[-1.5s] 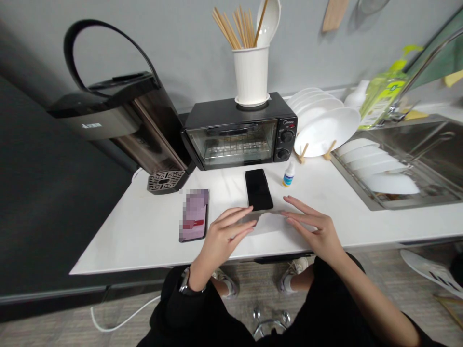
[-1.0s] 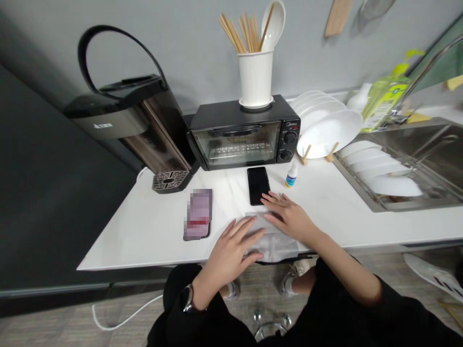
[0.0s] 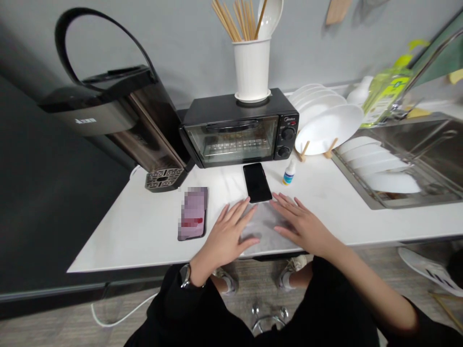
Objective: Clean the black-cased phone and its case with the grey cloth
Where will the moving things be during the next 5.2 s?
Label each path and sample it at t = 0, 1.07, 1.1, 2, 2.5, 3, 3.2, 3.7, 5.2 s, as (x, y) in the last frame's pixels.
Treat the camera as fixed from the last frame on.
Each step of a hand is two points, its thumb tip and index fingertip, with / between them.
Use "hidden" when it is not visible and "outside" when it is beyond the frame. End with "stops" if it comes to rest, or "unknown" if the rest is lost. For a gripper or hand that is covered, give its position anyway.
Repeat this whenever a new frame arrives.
small white spray bottle with blue label: (289, 172) (289, 172) (289, 172) (289, 180) (290, 328) (350, 273) (360, 259) (358, 250) (288, 218)
left hand: (259, 241)/(258, 208) (254, 240)/(253, 209) (254, 240)/(253, 209) (255, 245)/(254, 212) (279, 317)/(260, 322) (240, 219)/(235, 236) (232, 211)/(230, 229) (231, 213)/(229, 231) (231, 214)/(227, 233)
right hand: (276, 229)/(269, 203) (275, 231)/(270, 203) (275, 231)/(269, 203) (286, 187)/(285, 180) (294, 324)/(294, 311) (356, 252)/(336, 256) (406, 257)/(385, 243) (364, 232)/(336, 223) (279, 221)/(264, 209)

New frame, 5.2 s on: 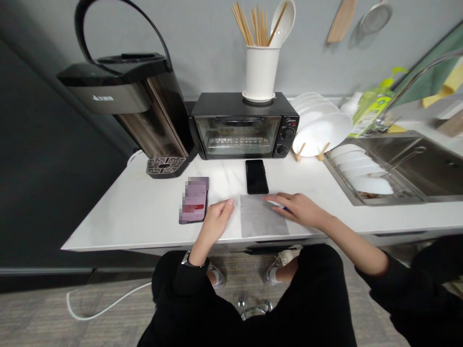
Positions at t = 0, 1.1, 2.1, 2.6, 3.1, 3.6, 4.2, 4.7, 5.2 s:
small white spray bottle with blue label: (284, 206) (306, 183) (290, 195) (274, 203) (274, 199) (275, 199) (275, 198) (276, 196) (291, 267)
left hand: (233, 199)/(227, 217) (232, 200)/(227, 217) (232, 199)/(227, 217) (232, 200)/(227, 218) (232, 200)/(227, 218) (232, 200)/(227, 218) (232, 201)/(227, 219) (229, 199)/(227, 219) (292, 277)/(284, 264)
right hand: (275, 209)/(262, 198) (302, 186)/(294, 179) (294, 177)/(281, 199) (265, 206)/(267, 200) (265, 201)/(267, 196) (267, 199)/(268, 197) (267, 199)/(269, 198) (267, 195)/(270, 195) (296, 269)/(288, 272)

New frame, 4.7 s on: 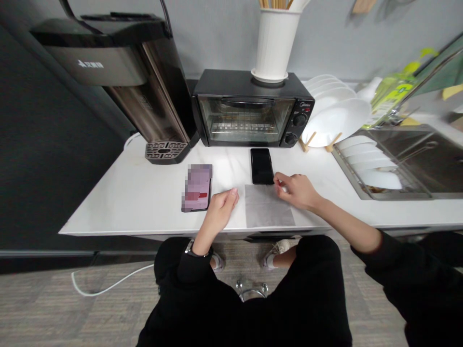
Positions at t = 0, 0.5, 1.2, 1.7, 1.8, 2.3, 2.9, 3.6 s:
small white spray bottle with blue label: (282, 187) (297, 259) (322, 172) (309, 155) stops
black smartphone: (262, 166) (262, 166) (262, 166) (262, 166) (262, 166) (262, 164) (263, 181) (287, 257)
left hand: (235, 188)/(232, 208) (299, 269)/(291, 256) (271, 234)/(271, 215) (250, 217)/(253, 199) (255, 216)/(258, 195) (273, 175)/(254, 159) (261, 203)/(263, 174) (268, 271)/(283, 243)
right hand: (273, 185)/(276, 186) (306, 262)/(294, 263) (331, 163)/(316, 169) (308, 179)/(311, 164) (286, 214)/(280, 193) (295, 195)/(287, 189) (313, 193)/(299, 186) (314, 236)/(300, 242)

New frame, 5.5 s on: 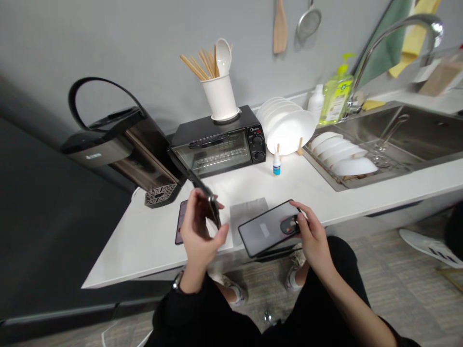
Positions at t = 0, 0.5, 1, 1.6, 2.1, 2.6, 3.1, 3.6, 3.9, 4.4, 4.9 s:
grey cloth: (247, 214) (247, 214) (247, 214) (273, 187) (257, 206) (248, 213) (261, 211) (268, 197) (263, 207) (267, 199) (249, 214)
black smartphone: (205, 196) (247, 182) (239, 186) stops
translucent black phone case: (269, 228) (277, 230) (244, 224) (252, 214) (244, 223) (264, 211) (254, 214) (253, 214) (254, 213) (253, 216) (264, 207)
left hand: (229, 221)/(201, 186) (247, 191)/(246, 177) (238, 245)/(228, 217) (250, 234)/(238, 205) (247, 234)/(236, 201) (247, 233)/(236, 201) (252, 232)/(238, 199) (255, 231)/(242, 199) stops
right hand: (297, 214)/(290, 203) (301, 214)/(294, 203) (265, 208)/(264, 191) (281, 195)/(282, 196) (243, 234)/(241, 218) (244, 241)/(242, 235) (258, 233)/(254, 225) (260, 219)/(260, 206) (259, 226)/(255, 217) (255, 224)/(255, 211) (248, 244)/(246, 221)

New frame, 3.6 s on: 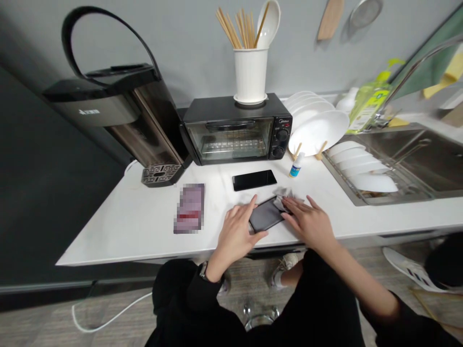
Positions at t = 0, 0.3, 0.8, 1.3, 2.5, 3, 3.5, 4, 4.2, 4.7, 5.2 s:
grey cloth: (287, 200) (280, 209) (286, 202) (262, 214) (276, 201) (271, 210) (263, 214) (290, 196) (277, 200) (265, 208) (261, 213)
translucent black phone case: (266, 214) (268, 214) (266, 217) (279, 209) (265, 214) (271, 211) (279, 209) (267, 213) (266, 214) (276, 205) (280, 206)
right hand: (273, 221)/(273, 207) (272, 228)/(267, 218) (267, 226)/(268, 211) (258, 246)/(257, 221) (262, 227)/(262, 211) (268, 229)/(264, 216) (264, 242)/(261, 220) (272, 220)/(269, 209) (267, 225)/(264, 212) (262, 233)/(261, 214) (260, 239)/(258, 221)

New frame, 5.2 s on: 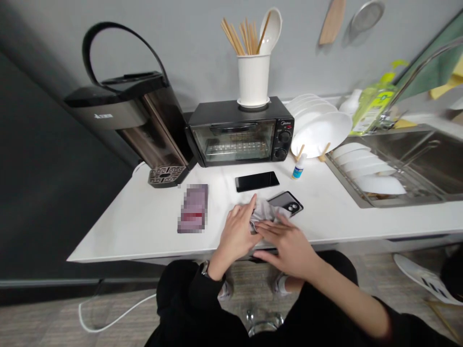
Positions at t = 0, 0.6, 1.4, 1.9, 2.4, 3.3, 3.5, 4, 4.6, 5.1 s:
grey cloth: (263, 213) (270, 213) (265, 214) (264, 215) (261, 212) (285, 194) (264, 211) (268, 212) (298, 191) (270, 201)
translucent black phone case: (282, 206) (283, 206) (281, 206) (281, 207) (281, 208) (266, 212) (279, 206) (281, 206) (267, 214) (265, 215)
right hand: (262, 239)/(260, 221) (268, 239)/(263, 222) (262, 243)/(258, 221) (265, 245)/(259, 221) (261, 245)/(259, 222) (267, 222)/(266, 210) (262, 235)/(261, 217) (264, 237)/(260, 221) (274, 227)/(272, 207) (268, 231)/(264, 215)

